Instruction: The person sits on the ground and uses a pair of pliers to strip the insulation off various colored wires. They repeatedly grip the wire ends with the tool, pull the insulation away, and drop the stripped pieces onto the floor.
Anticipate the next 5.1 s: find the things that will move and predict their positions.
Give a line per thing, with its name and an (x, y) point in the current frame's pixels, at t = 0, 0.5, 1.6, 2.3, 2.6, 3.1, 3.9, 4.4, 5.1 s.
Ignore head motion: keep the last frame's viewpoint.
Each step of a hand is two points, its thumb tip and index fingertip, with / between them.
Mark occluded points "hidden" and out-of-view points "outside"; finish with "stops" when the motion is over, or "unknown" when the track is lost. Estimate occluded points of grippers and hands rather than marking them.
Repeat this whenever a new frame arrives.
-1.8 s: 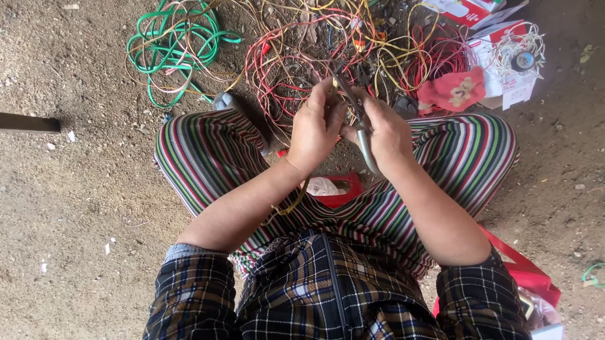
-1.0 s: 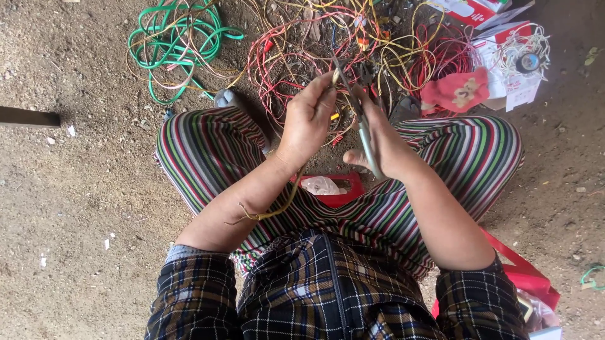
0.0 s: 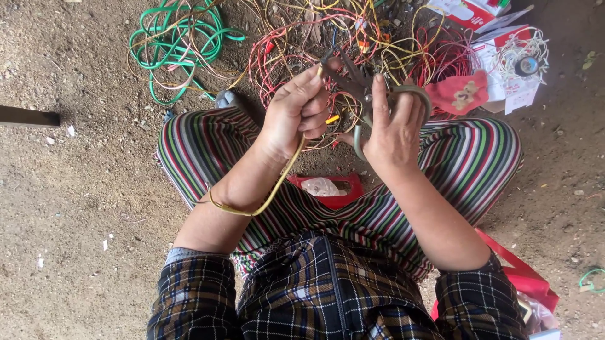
large metal scissors with gray handles: (371, 100) (365, 106) (363, 114) (360, 111) (360, 108) (361, 109) (368, 118) (361, 132) (348, 153)
short yellow wire: (286, 170) (292, 173) (308, 159) (311, 161) (310, 164) (303, 170) (254, 197) (248, 159) (244, 163)
left hand: (314, 78)/(334, 58) (318, 87)/(334, 76) (323, 89)/(328, 76) (307, 77)/(320, 75) (313, 80)/(324, 78) (318, 88)/(327, 76) (318, 92)/(331, 98) (306, 100)/(322, 110) (293, 124)/(304, 139)
right hand: (329, 136)/(375, 73) (349, 115)/(372, 84) (349, 124)/(366, 88) (351, 124)/(365, 92) (353, 121)/(366, 88) (352, 122)/(365, 86) (360, 129)/(365, 101) (355, 145)/(352, 122) (347, 173)/(332, 152)

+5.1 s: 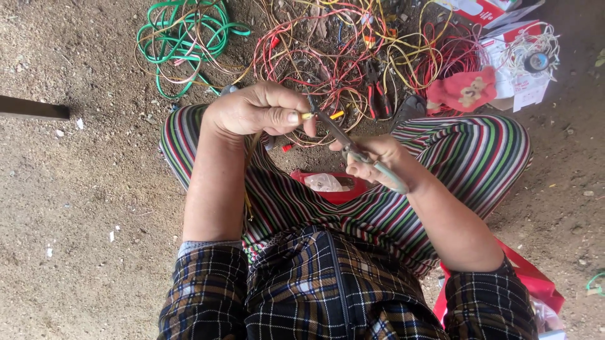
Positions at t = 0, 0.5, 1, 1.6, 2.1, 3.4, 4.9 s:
large metal scissors with gray handles: (354, 149) (359, 135) (360, 134) (363, 127) (364, 131) (384, 107) (375, 90)
short yellow wire: (250, 156) (274, 158) (299, 161) (322, 159) (327, 161) (310, 154) (344, 148)
left hand: (299, 118)/(310, 133) (296, 89)/(310, 109) (319, 94)/(327, 120) (337, 99)/(344, 123) (339, 100)/(346, 123) (333, 96)/(332, 126) (345, 107)/(356, 107)
right hand: (352, 169)/(337, 148) (351, 156)/(346, 114) (336, 182)/(352, 94) (331, 156)/(361, 87) (345, 141)/(358, 104) (359, 128)/(363, 99) (347, 107)/(389, 65)

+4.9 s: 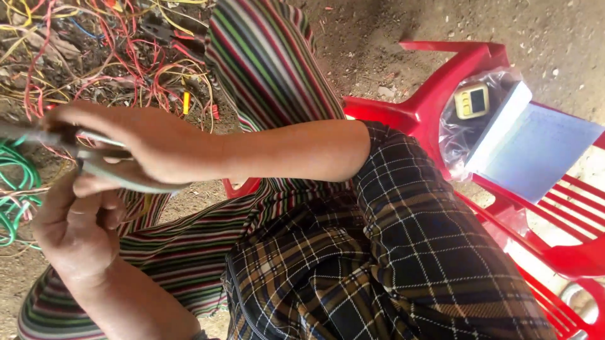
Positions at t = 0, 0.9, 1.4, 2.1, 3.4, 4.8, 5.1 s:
large metal scissors with gray handles: (80, 149) (162, 198) (116, 222) (114, 178) (115, 184) (125, 176) (134, 173)
short yellow wire: (145, 203) (96, 216) (26, 327) (70, 288) (40, 291) (47, 213) (47, 285)
left hand: (90, 184)/(103, 169) (98, 225)/(105, 211) (48, 252)/(38, 239) (44, 218)/(27, 208) (26, 225)/outside (53, 222)/(51, 212) (46, 223)/(38, 213)
right hand: (82, 189)/(49, 124) (192, 235)/(131, 191) (158, 255)/(85, 216) (141, 185)/(82, 176) (125, 200)/(107, 177) (146, 190)/(81, 166) (146, 194)/(109, 165)

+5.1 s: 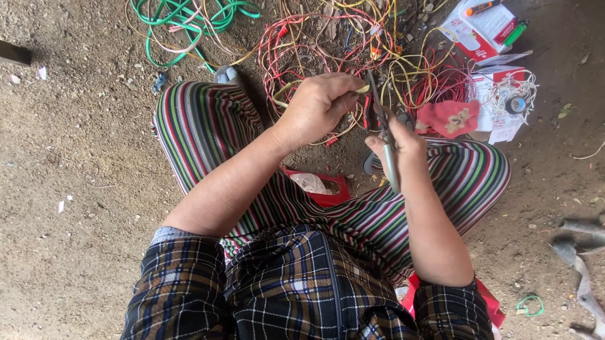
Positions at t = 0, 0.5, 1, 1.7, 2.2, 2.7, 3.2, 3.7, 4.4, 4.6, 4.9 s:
large metal scissors with gray handles: (384, 128) (386, 127) (389, 124) (385, 123) (384, 131) (382, 127) (379, 125) (382, 123) (376, 129) (379, 122) (389, 117)
short yellow wire: (282, 104) (287, 98) (362, 88) (281, 88) (286, 93) (330, 82) (363, 85) (363, 82) (359, 73) (354, 78) (355, 73)
left hand: (353, 94)/(365, 89) (355, 93)/(368, 88) (354, 94)/(366, 92) (360, 95)/(363, 93) (361, 96)/(366, 89) (363, 93)/(370, 86) (358, 90)/(362, 84) (357, 88)/(366, 79) (352, 82)/(366, 82) (352, 84)/(366, 77) (349, 79)/(358, 85)
right hand: (367, 141)/(381, 108) (370, 140)/(380, 113) (373, 144)/(378, 108) (353, 138)/(397, 90) (368, 135)/(380, 109) (370, 129)/(367, 128) (355, 143)/(371, 106) (369, 131)/(381, 111) (344, 169)/(388, 94) (342, 151)/(401, 90) (353, 143)/(403, 90)

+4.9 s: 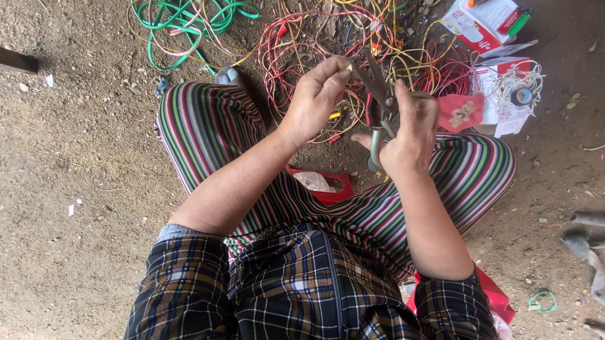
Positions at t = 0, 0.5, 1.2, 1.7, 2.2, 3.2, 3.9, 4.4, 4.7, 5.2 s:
large metal scissors with gray handles: (387, 111) (384, 115) (386, 121) (373, 127) (370, 127) (386, 119) (377, 128) (378, 128) (382, 125) (386, 122)
short yellow wire: (350, 68) (330, 144) (309, 149) (332, 132) (339, 79) (349, 86) (353, 90) (350, 90) (319, 146) (319, 152)
left hand: (344, 74)/(354, 80) (336, 83)/(349, 91) (336, 91)/(344, 107) (348, 88)/(356, 99) (335, 81)/(345, 93) (348, 89)/(356, 96) (349, 89)/(356, 101) (348, 87)/(356, 100) (343, 93)/(351, 103) (344, 92)/(355, 102)
right hand: (352, 140)/(399, 84) (349, 135)/(389, 85) (358, 132)/(387, 88) (358, 141)/(370, 107) (364, 154)/(356, 109) (356, 133)/(396, 83) (357, 137)/(373, 115) (351, 148)/(377, 103) (345, 152)/(390, 89) (348, 145)/(398, 88)

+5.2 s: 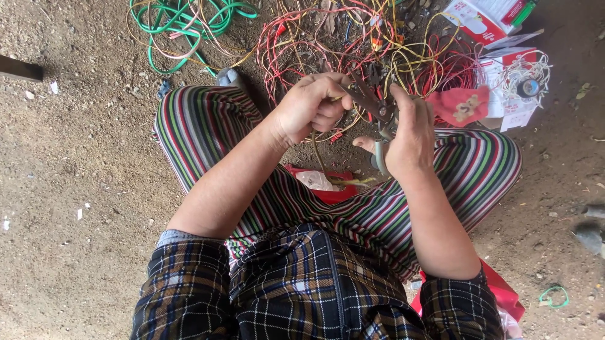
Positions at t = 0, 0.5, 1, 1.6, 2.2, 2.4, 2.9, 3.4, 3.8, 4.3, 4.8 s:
large metal scissors with gray handles: (384, 120) (382, 122) (380, 125) (381, 121) (377, 127) (377, 127) (370, 122) (371, 124) (371, 121) (370, 119) (373, 126)
short yellow wire: (317, 153) (318, 153) (316, 154) (314, 154) (314, 156) (313, 156) (312, 152) (312, 149) (307, 150) (298, 144) (288, 147)
left hand: (340, 91)/(351, 102) (342, 93)/(349, 102) (340, 94)/(347, 104) (342, 91)/(348, 101) (345, 96)/(354, 107) (344, 94)/(353, 105) (341, 89)/(346, 99) (341, 90)/(350, 102) (342, 92)/(351, 106) (338, 93)/(347, 107) (341, 98)/(352, 115)
right hand: (347, 145)/(395, 85) (348, 135)/(383, 95) (355, 135)/(381, 105) (352, 138)/(385, 90) (353, 128)/(377, 107) (359, 127)/(376, 111) (346, 139)/(375, 100) (336, 165)/(373, 85) (336, 166)/(370, 87) (338, 168)/(372, 84) (351, 141)/(369, 93)

